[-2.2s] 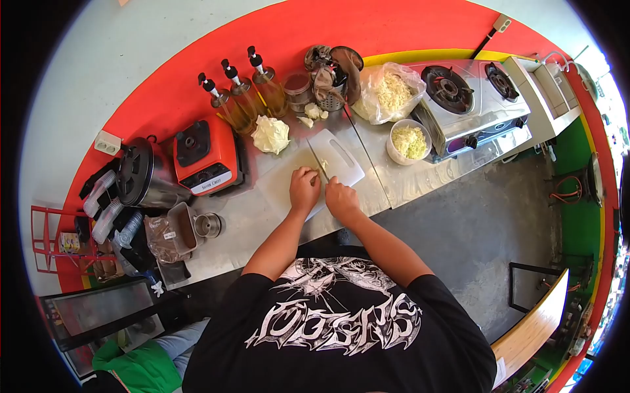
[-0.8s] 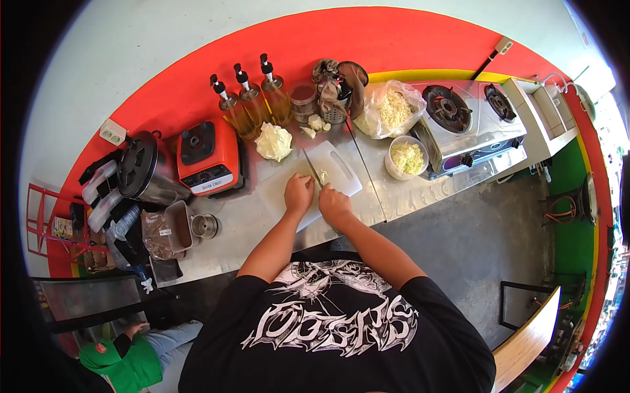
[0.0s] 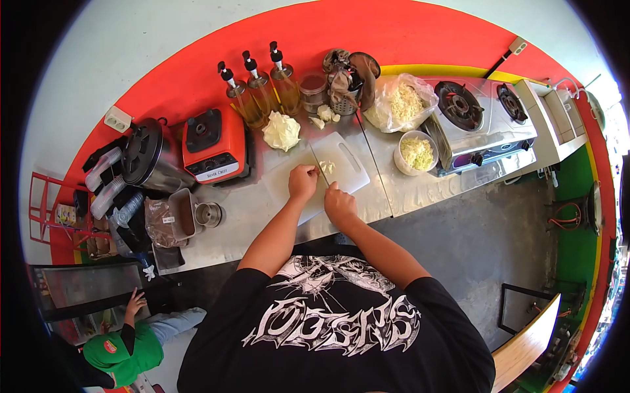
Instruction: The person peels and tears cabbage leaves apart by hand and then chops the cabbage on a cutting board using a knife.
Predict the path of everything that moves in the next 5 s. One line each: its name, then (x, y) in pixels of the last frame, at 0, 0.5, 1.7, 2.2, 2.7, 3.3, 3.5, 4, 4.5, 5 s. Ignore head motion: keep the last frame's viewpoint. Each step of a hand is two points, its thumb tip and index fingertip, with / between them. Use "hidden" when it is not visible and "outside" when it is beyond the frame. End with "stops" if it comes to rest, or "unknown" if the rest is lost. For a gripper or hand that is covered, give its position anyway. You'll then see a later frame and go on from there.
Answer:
left hand: (316, 172)/(316, 171) (316, 171)/(315, 170) (314, 175)/(314, 175) (311, 178)/(313, 177) stops
right hand: (327, 192)/(335, 195) (325, 192)/(333, 194) (322, 199)/(331, 201) (320, 201)/(328, 204) (317, 201)/(326, 204) (314, 191)/(324, 194) (315, 202)/(324, 205) (314, 201)/(323, 204) (313, 197)/(323, 200) (313, 193)/(322, 196)

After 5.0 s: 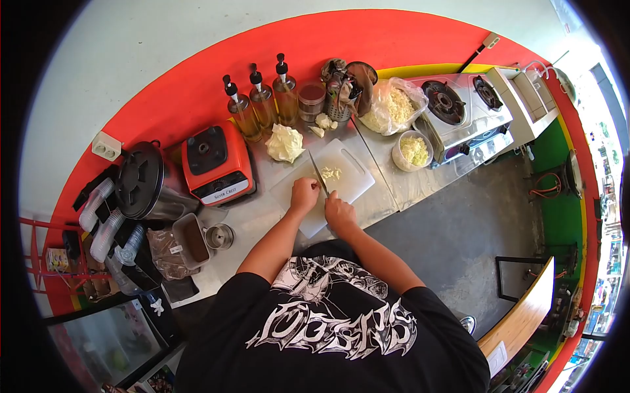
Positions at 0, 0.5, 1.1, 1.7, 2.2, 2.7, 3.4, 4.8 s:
kitchen knife: (320, 177) (319, 175) (326, 175) (330, 177) (330, 181) (311, 169) (311, 166) (310, 192)
pale cabbage leaf: hidden hidden hidden hidden (278, 151) (284, 158) (271, 167) (312, 208)
left hand: (318, 186)/(318, 186) (317, 183)/(316, 183) (317, 192)/(318, 183) (286, 163)/(282, 154) (280, 153)/(271, 150) (284, 157)/(286, 166) (267, 166)/(269, 168) (308, 203)/(303, 194)
right hand: (326, 200)/(334, 202) (324, 198)/(333, 199) (333, 195)/(340, 197) (339, 195)/(344, 195) (341, 202)/(346, 203) (320, 188)/(326, 186) (323, 184)/(328, 181) (332, 205)/(338, 201)

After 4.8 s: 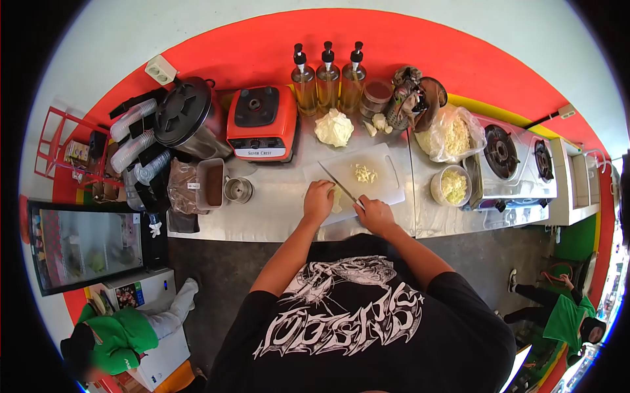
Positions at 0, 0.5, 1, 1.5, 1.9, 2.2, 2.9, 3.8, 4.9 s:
kitchen knife: (340, 185) (344, 186) (352, 185) (343, 176) (347, 183) (347, 180) (332, 158) (329, 156) (333, 165)
pale cabbage leaf: (336, 199) (336, 196) (341, 190) (342, 189) (342, 188) (340, 185) (331, 169) stops
left hand: (334, 193)/(333, 183) (333, 186)/(333, 183) (336, 179)/(336, 176) (339, 182)/(340, 181) (337, 180)/(337, 181) (334, 177)/(333, 175) (325, 163)/(326, 156) (324, 162)/(324, 157) (323, 163)/(323, 162)
right hand: (355, 206)/(363, 203) (358, 204)/(365, 201) (364, 201)/(371, 199) (359, 193)/(366, 191) (360, 198)/(367, 195) (357, 193)/(364, 190) (349, 176)/(356, 176) (342, 175)/(349, 175) (343, 182)/(352, 181)

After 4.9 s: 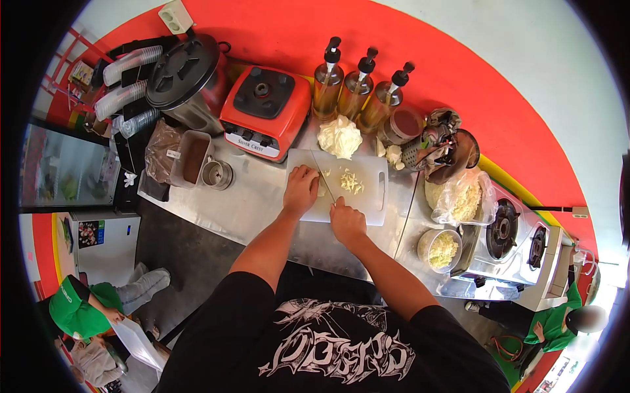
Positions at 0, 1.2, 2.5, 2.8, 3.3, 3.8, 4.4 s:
kitchen knife: (327, 185) (320, 181) (318, 187) (320, 194) (319, 195) (318, 197) (315, 186)
left hand: (316, 179)/(317, 178) (316, 192)/(316, 189) (312, 189)/(312, 188) (314, 194)/(314, 188) (310, 190)/(310, 188) stops

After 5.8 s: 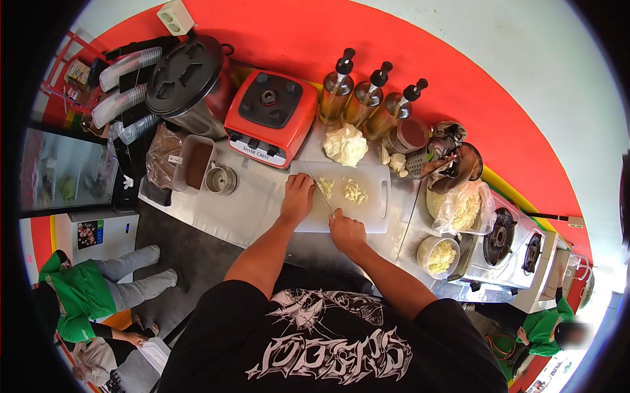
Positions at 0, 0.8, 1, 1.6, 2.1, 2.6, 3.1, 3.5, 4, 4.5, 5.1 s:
kitchen knife: (323, 196) (316, 181) (316, 183) (315, 185) (321, 198) (319, 195) (317, 193) (317, 198) (316, 192) (315, 193) (316, 197)
left hand: (313, 187)/(314, 183) (311, 187)/(309, 182) (311, 187)/(309, 183) (311, 195)/(310, 193) stops
right hand: (329, 220)/(339, 219) (324, 207)/(333, 209) (324, 209)/(334, 209) (325, 212)/(335, 212) (329, 221)/(337, 220) (326, 217)/(334, 217) (325, 216)/(333, 216) (324, 218)/(332, 219) (325, 215)/(333, 214) (325, 214)/(332, 214) (325, 223)/(333, 222)

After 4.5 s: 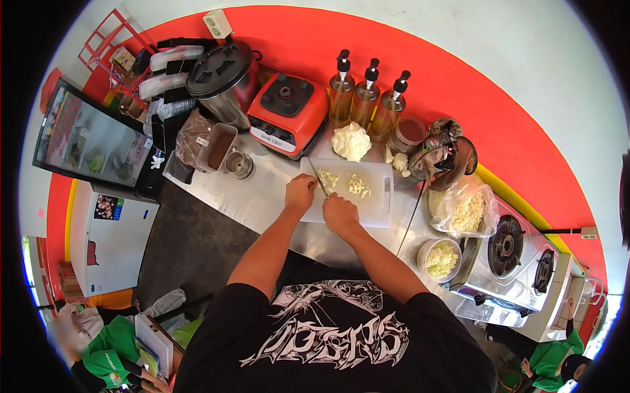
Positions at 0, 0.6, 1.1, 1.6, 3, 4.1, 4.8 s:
kitchen knife: (319, 181) (320, 185) (323, 195) (323, 192) (321, 192) (318, 186) (319, 186)

